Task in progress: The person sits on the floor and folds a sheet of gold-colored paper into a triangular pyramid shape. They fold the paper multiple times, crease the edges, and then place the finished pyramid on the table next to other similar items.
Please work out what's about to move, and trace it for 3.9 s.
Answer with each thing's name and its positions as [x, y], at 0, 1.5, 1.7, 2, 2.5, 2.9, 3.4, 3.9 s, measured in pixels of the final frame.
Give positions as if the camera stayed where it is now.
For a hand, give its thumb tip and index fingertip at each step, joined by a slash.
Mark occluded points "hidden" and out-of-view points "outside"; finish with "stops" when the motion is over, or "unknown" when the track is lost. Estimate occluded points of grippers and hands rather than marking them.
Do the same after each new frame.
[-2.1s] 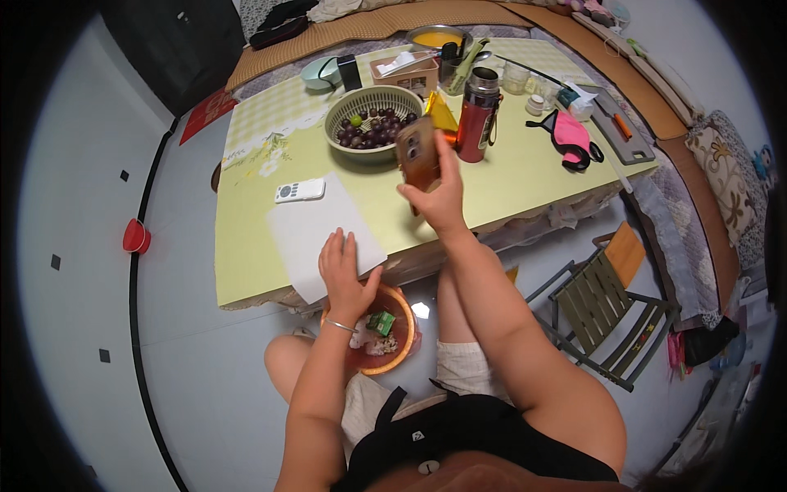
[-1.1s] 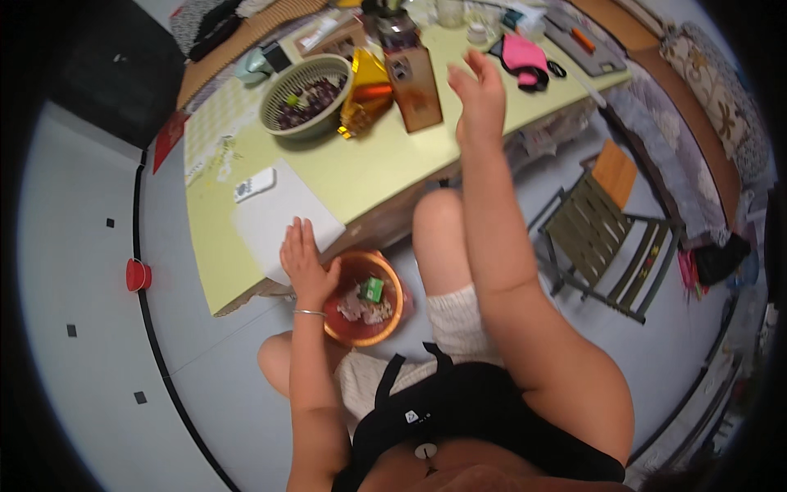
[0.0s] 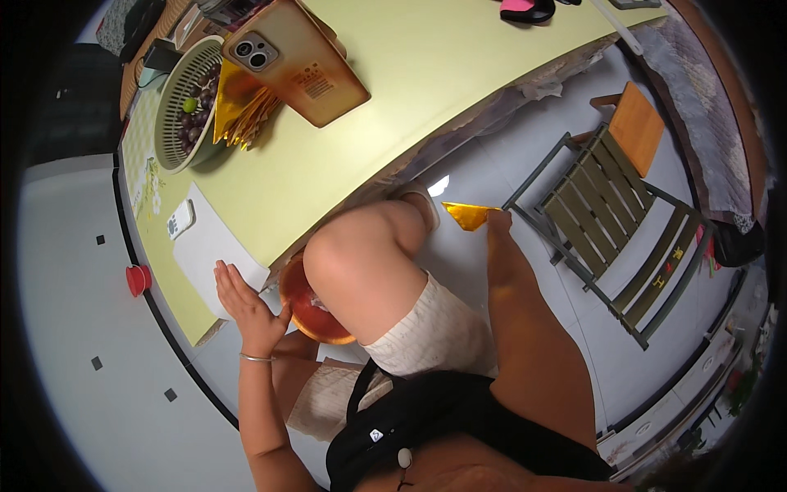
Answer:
folded gold paper triangle: [469, 215] outside [187, 447] [118, 307] [159, 98] [185, 77] [201, 50] [226, 40]
left hand: [289, 295]/[230, 262] [295, 296]/[235, 250] [278, 293]/[259, 245] [199, 262]/[213, 259] [217, 112]/[225, 115] [225, 96]/[239, 110] [235, 88]/[215, 85] [261, 80]/[249, 53]
right hand: [490, 209]/[495, 213] [445, 187]/[442, 171] [315, 184]/[311, 168] [204, 130]/[207, 105] [348, 55]/[346, 42] stops

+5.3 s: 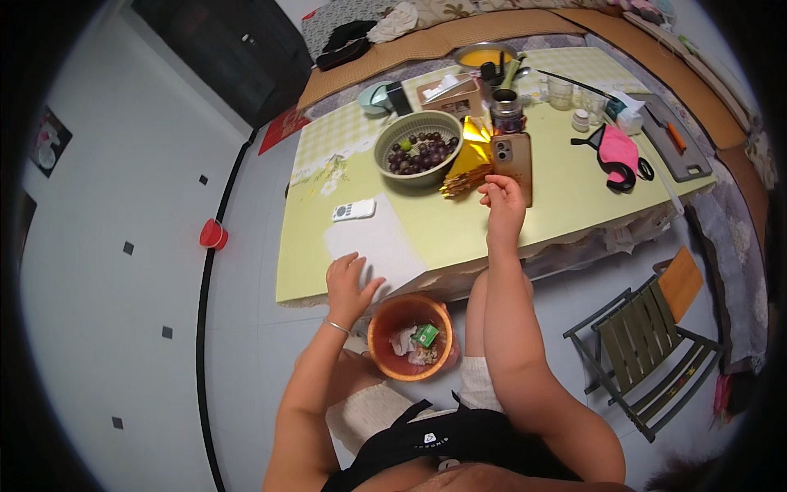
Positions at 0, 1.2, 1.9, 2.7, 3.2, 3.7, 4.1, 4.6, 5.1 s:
gold foil paper sheet: hidden [380, 263] [373, 242] [371, 245] [373, 243] [372, 244] [366, 241] [367, 248] [371, 250]
left hand: [382, 280]/[366, 259] [360, 270]/[361, 272] [351, 266]/[332, 253] [349, 264]/[344, 256] [377, 269]/[371, 251] [396, 286]/[378, 251] [400, 291]/[375, 253] [348, 275]/[330, 260] [345, 262]/[334, 254]
right hand: [490, 185]/[485, 178] [410, 226]/[407, 227] [409, 227]/[412, 220] [408, 226]/[410, 223] [410, 225]/[411, 224] [408, 227]/[409, 224] [371, 288]/[367, 250] [398, 251]/[404, 222] [396, 232]/[398, 216]

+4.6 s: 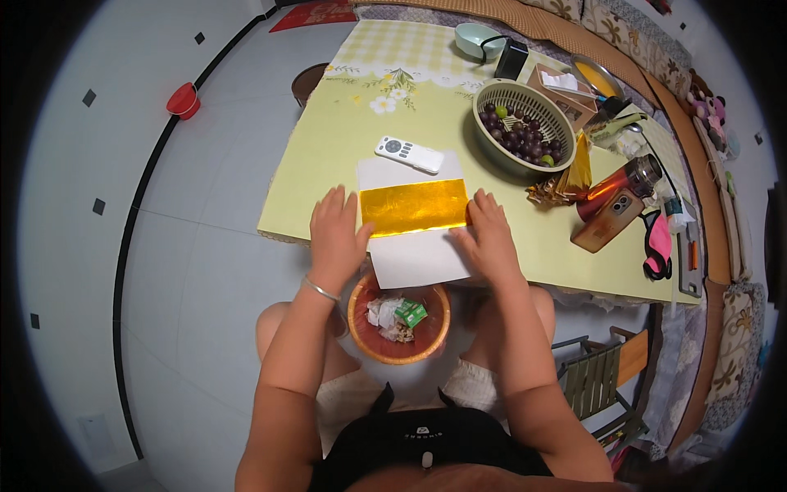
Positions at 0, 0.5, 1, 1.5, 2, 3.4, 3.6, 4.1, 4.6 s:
gold foil paper sheet: [413, 207] [411, 209] [413, 207] [413, 214] [419, 219] [412, 219] [416, 222] [434, 219] [418, 221]
left hand: [373, 229]/[355, 199] [368, 207]/[359, 191] [365, 205]/[363, 199] [363, 212]/[363, 215] [369, 228]/[360, 230] [386, 234]/[415, 222] [379, 236]/[401, 221] [446, 273]/[426, 212] [414, 274]/[374, 223]
right hand: [452, 229]/[470, 197] [455, 203]/[458, 184] [460, 199]/[465, 182] [467, 195]/[464, 202] [468, 210]/[472, 220] [424, 246]/[427, 210] [418, 264]/[434, 210] [427, 270]/[427, 214] [441, 264]/[463, 205]

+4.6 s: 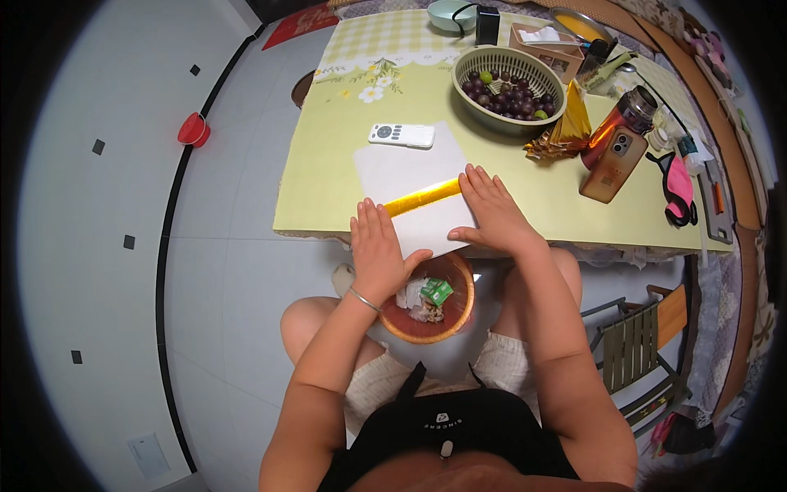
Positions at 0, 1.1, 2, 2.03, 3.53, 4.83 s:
gold foil paper sheet: [422, 197] [443, 177] [435, 183] [435, 183] [425, 178] [426, 199]
white paper sheets: [416, 178] [416, 178] [416, 178] [416, 178] [428, 206] [401, 165]
left hand: [426, 249]/[379, 205] [432, 206]/[423, 200] [425, 200]/[420, 200] [422, 200]/[419, 201] [439, 255]/[434, 227] [463, 256]/[445, 204]
right hand: [451, 235]/[464, 175] [506, 157]/[482, 158] [448, 184]/[442, 178] [451, 182]/[445, 176] [483, 220]/[466, 207] [466, 190]/[476, 183]

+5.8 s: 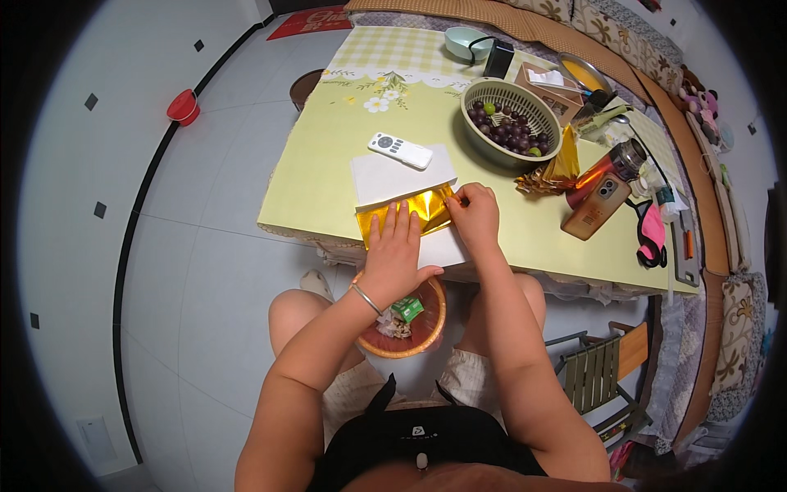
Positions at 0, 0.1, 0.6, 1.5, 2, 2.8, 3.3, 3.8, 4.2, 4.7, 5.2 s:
gold foil paper sheet: [413, 209] [413, 209] [410, 208] [416, 202] [416, 208] [421, 211] [402, 212] [396, 204] [382, 206] [392, 206] [405, 221]
right hand: [450, 201]/[459, 203] [449, 201]/[458, 202] [450, 200]/[457, 203] [401, 252]/[412, 200] [416, 246]/[437, 197] [438, 253]/[447, 207] [449, 242]/[454, 233] [444, 224]/[447, 205] [424, 268]/[431, 214] [423, 277]/[420, 220] [440, 263]/[427, 246]

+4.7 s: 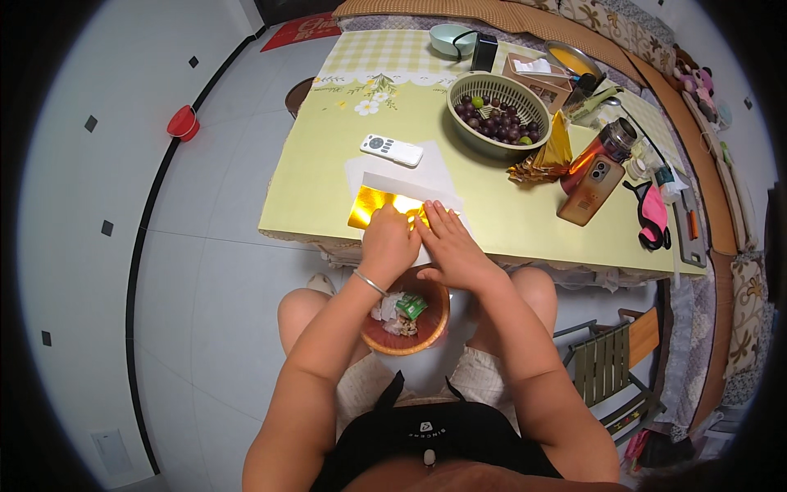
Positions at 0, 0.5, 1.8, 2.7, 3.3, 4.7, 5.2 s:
gold foil paper sheet: [386, 204] [399, 218] [401, 215] [401, 211] [398, 212] [404, 209] [416, 213]
left hand: [413, 228]/[404, 232] [370, 247]/[372, 231] [381, 240]/[383, 230] [379, 214]/[368, 210] [379, 212]/[368, 211] [391, 223]/[385, 221] [392, 206]/[390, 181]
right hand: [422, 273]/[415, 217] [437, 258]/[424, 242] [416, 236]/[425, 227] [411, 229]/[418, 229] [411, 228]/[404, 203] [410, 226]/[401, 203] [443, 198]/[432, 167]

